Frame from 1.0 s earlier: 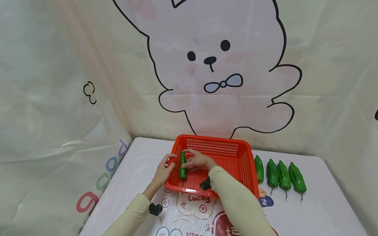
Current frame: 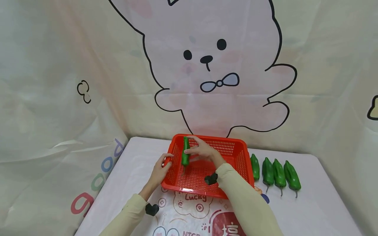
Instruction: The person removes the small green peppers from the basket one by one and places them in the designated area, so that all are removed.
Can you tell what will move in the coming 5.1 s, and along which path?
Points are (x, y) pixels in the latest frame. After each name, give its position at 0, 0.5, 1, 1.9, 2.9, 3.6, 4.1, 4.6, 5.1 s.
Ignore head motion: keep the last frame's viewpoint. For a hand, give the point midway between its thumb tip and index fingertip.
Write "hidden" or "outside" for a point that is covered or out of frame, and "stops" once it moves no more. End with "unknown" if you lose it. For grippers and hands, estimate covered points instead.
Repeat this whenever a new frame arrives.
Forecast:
small green pepper: (185, 153) (190, 145) (202, 144) (224, 146) (261, 160) (286, 173) (303, 174) (310, 175) (312, 174)
right hand: (188, 144) (193, 136) (205, 135) (228, 137) (268, 150) (293, 165) (309, 166) (315, 167) (315, 170)

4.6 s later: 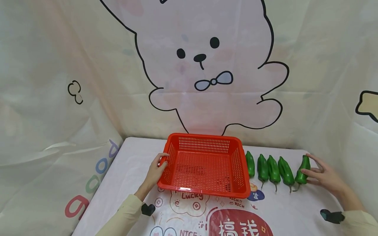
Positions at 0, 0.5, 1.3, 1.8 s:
right hand: (308, 162) (308, 165) (304, 170) unknown

